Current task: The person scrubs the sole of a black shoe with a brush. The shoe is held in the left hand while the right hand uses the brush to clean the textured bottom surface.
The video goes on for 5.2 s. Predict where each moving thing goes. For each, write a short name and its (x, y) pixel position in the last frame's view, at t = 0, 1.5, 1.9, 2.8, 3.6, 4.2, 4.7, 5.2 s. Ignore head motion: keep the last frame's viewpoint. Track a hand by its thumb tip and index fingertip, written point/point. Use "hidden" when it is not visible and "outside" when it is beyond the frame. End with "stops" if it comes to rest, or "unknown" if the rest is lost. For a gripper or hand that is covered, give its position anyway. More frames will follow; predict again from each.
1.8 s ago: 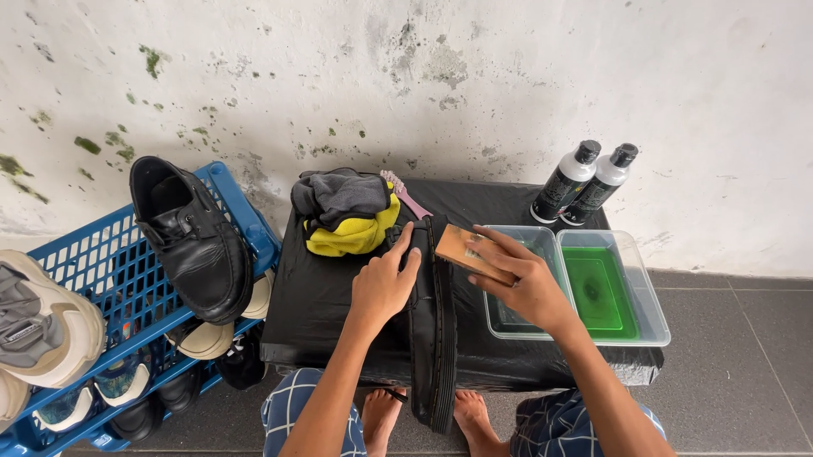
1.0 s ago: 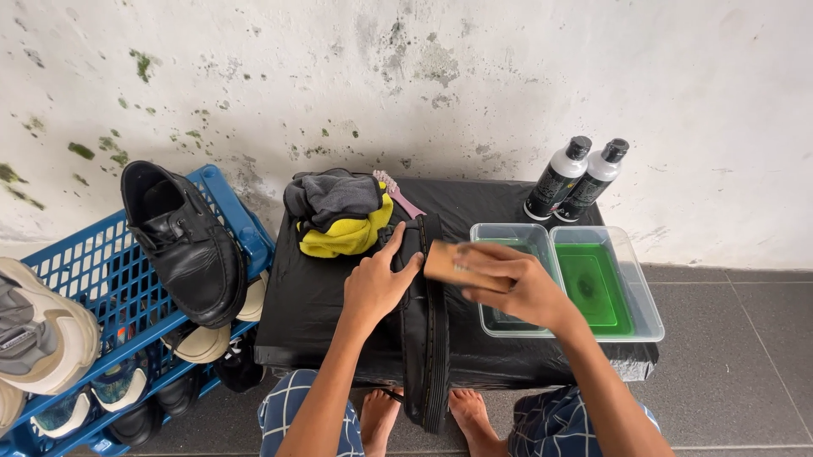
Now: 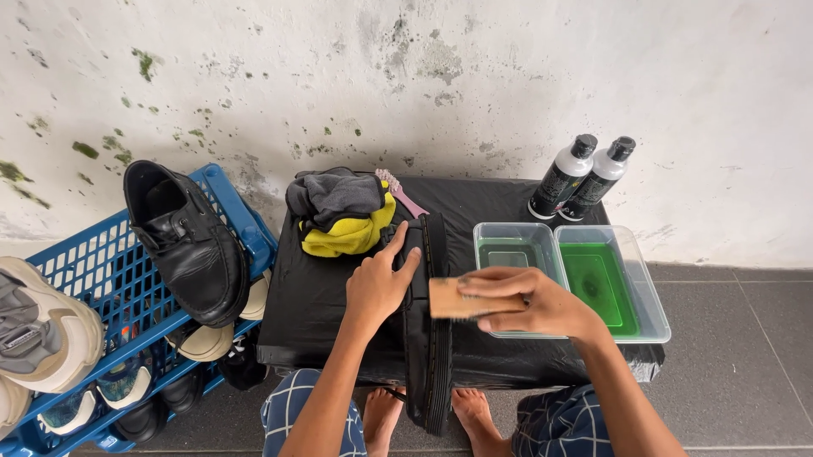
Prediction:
wooden scrub brush: (474, 298) (479, 269) (474, 268) (468, 265) (465, 273) (472, 270) stops
right hand: (478, 328)/(457, 287) (478, 298)/(464, 265) (476, 299)/(461, 263) (464, 293)/(450, 256) (464, 300)/(445, 266) (471, 298)/(456, 263) stops

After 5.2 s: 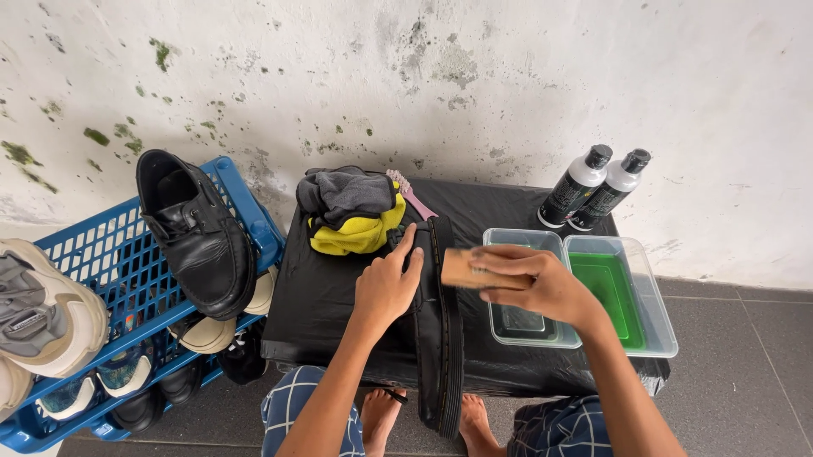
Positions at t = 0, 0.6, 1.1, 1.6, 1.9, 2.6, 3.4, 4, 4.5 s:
wooden scrub brush: (484, 270) (480, 253) (474, 265) (480, 288) (479, 287) (484, 283) (481, 293) (481, 361) (480, 310)
right hand: (480, 300)/(470, 263) (476, 278)/(473, 248) (465, 291)/(459, 257) (476, 312)/(465, 276) (472, 311)/(461, 276) (484, 313)/(475, 274) (482, 318)/(470, 286) (501, 392)/(473, 356) (480, 340)/(465, 314)

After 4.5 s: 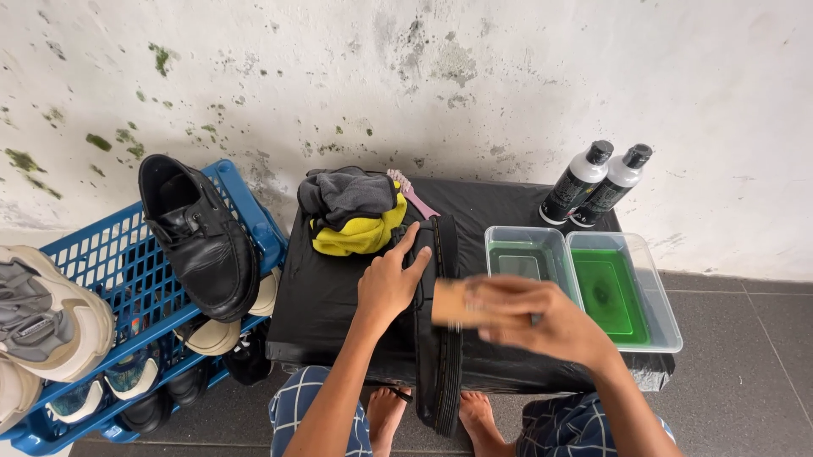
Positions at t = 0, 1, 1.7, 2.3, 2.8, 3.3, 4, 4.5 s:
wooden scrub brush: (479, 305) (467, 257) (478, 271) (473, 248) (471, 246) (473, 245) (476, 285) (477, 290)
right hand: (479, 335)/(464, 309) (464, 287)/(457, 263) (479, 298)/(467, 264) (472, 277)/(465, 250) (472, 275)/(466, 248) (473, 272)/(465, 241) (479, 307)/(464, 277) (480, 309)/(465, 278)

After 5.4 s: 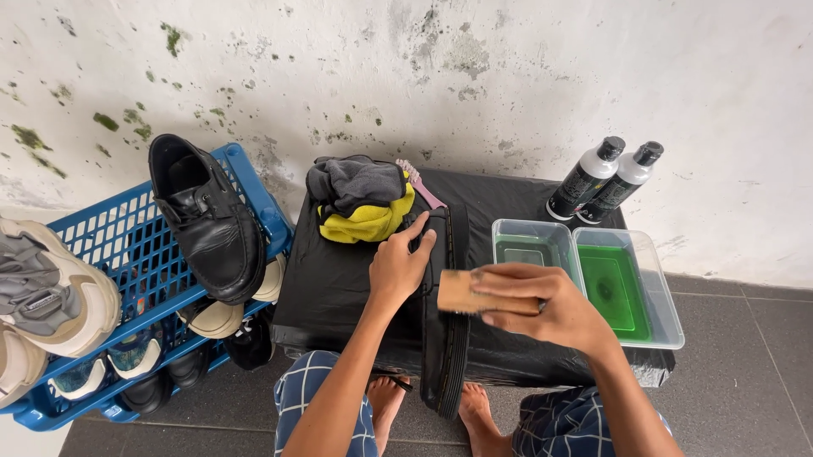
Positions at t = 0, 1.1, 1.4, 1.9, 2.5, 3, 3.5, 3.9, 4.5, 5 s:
wooden scrub brush: (485, 293) (481, 367) (479, 362) (491, 291) (489, 305) (488, 275) (487, 269) (487, 276) (484, 269) (482, 257)
right hand: (487, 318)/(472, 288) (508, 391)/(476, 363) (499, 385)/(472, 362) (496, 323)/(481, 296) (494, 332)/(472, 301) (487, 304)/(474, 270) (486, 296)/(474, 268) (489, 303)/(473, 269) (488, 290)/(473, 260) (483, 279)/(469, 248)

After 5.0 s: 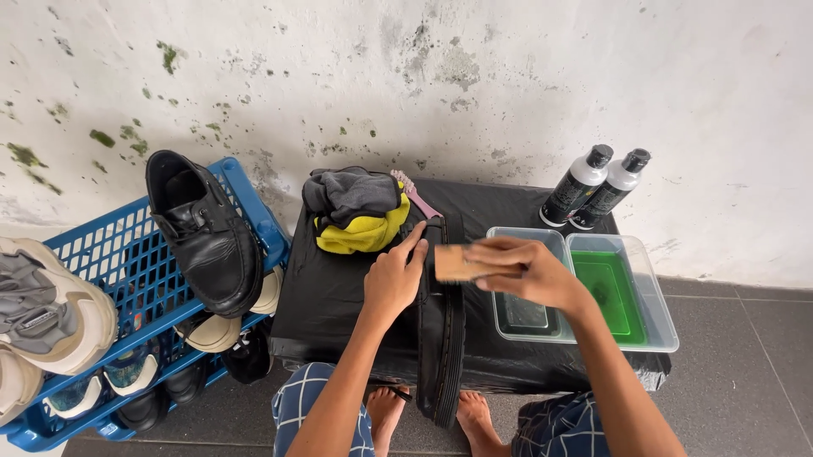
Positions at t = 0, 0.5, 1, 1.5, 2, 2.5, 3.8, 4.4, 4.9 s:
wooden scrub brush: (476, 263) (473, 253) (473, 256) (470, 247) (474, 273) (479, 317) (480, 342) (483, 288) (482, 272)
right hand: (477, 284)/(463, 254) (472, 278)/(464, 251) (466, 282)/(460, 254) (468, 273)/(463, 251) (470, 301)/(459, 271) (485, 337)/(463, 303) (487, 375)/(462, 343) (488, 316)/(467, 284) (485, 300)/(473, 266)

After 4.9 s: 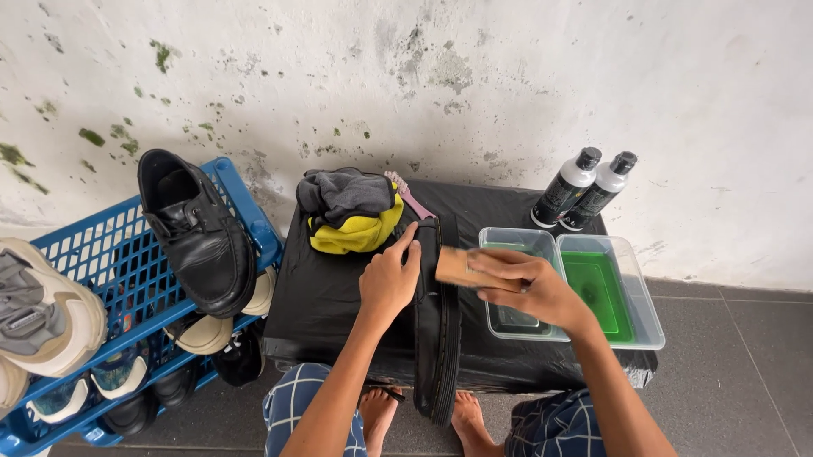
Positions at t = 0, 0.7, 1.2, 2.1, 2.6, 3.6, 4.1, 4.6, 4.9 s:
wooden scrub brush: (478, 270) (471, 274) (470, 282) (481, 261) (471, 272) (468, 284) (483, 251) stops
right hand: (480, 298)/(468, 264) (473, 303)/(461, 274) (471, 304)/(460, 278) (481, 290)/(477, 260) (469, 300)/(463, 270) (468, 310)/(459, 281) (480, 275)/(475, 249) (482, 284)/(481, 255) (484, 284)/(482, 253)

